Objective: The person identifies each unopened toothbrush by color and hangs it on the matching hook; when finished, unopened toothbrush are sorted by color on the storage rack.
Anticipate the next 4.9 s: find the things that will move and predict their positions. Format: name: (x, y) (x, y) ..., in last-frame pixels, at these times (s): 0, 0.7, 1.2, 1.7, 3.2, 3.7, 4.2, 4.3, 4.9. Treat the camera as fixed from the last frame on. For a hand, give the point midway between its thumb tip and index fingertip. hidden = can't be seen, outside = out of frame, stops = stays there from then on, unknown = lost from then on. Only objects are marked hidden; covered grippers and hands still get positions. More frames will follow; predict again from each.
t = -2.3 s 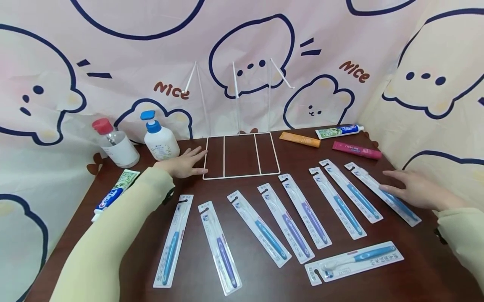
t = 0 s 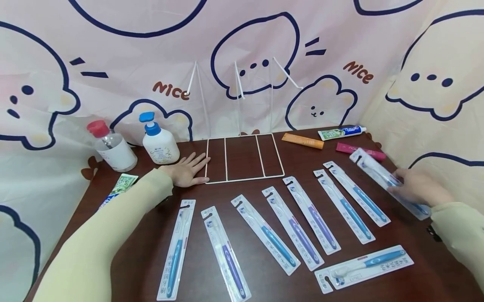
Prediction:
packaged blue toothbrush: (363, 175) (325, 143) (303, 122) (291, 114) (277, 90) (274, 92) stops

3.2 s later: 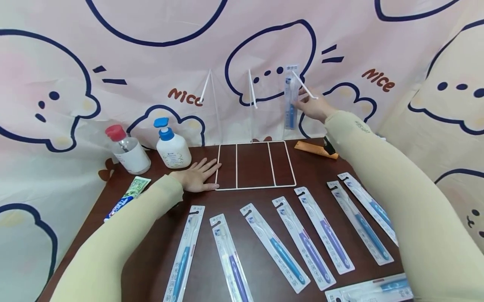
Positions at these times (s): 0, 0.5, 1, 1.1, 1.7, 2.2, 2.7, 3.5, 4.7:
packaged blue toothbrush: (371, 206) (371, 206) (374, 210) (375, 211) (383, 208) (382, 189) (341, 159) (314, 131) (295, 105)
right hand: (293, 100) (344, 175) (359, 198) (359, 197) (368, 198) (365, 182) (329, 153) (302, 125) (288, 101)

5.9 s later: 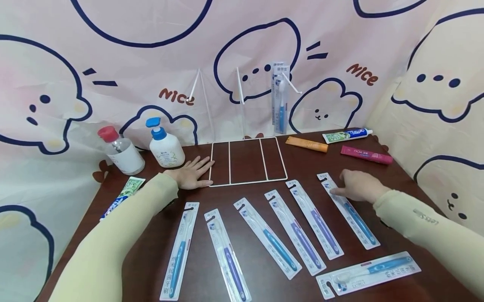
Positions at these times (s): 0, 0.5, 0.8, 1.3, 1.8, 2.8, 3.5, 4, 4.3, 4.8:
packaged blue toothbrush: (348, 211) (355, 210) (360, 207) (355, 188) (318, 136) (287, 110) (285, 106) stops
right hand: (331, 186) (335, 194) (340, 193) (340, 179) (309, 129) (280, 102) (284, 106) (321, 184) (341, 243) (346, 273)

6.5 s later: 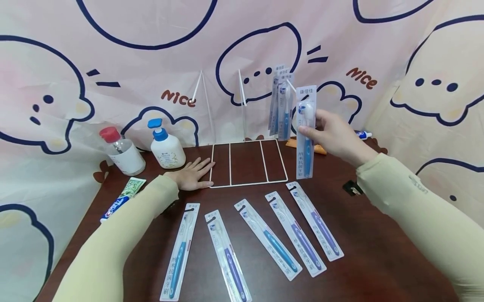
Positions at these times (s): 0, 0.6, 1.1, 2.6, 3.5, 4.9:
packaged blue toothbrush: (306, 132) (291, 117) (287, 112) (282, 111) stops
packaged blue toothbrush: (268, 239) (268, 239) (268, 239) (268, 240) (257, 199) (294, 120)
right hand: (294, 123) (282, 106) (279, 102) (252, 235) (254, 200) (284, 113)

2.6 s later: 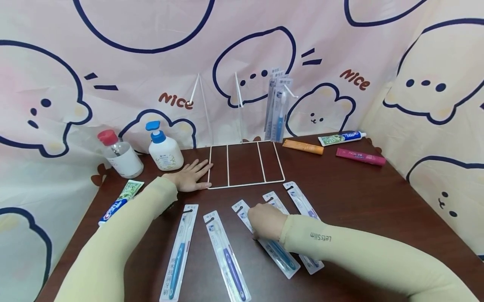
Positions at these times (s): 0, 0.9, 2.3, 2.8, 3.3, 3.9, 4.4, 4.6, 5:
packaged blue toothbrush: (266, 239) (255, 198) (289, 121) (284, 117) stops
right hand: (250, 234) (251, 199) (280, 113) (276, 110) (280, 133) (222, 217) (166, 258) (163, 250) (159, 257)

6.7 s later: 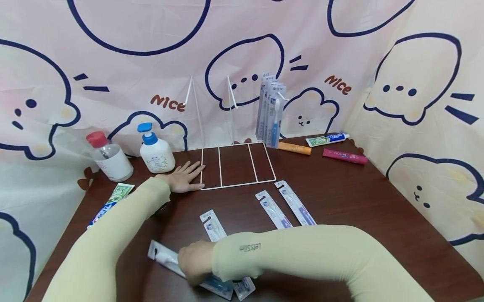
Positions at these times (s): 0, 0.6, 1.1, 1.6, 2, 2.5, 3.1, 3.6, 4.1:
packaged blue toothbrush: hidden (243, 180) (292, 132) (285, 129) (280, 125) stops
packaged purple toothbrush: (300, 212) (300, 212) (300, 212) (300, 212) (300, 212) (300, 212) (311, 209) (319, 203) (299, 163)

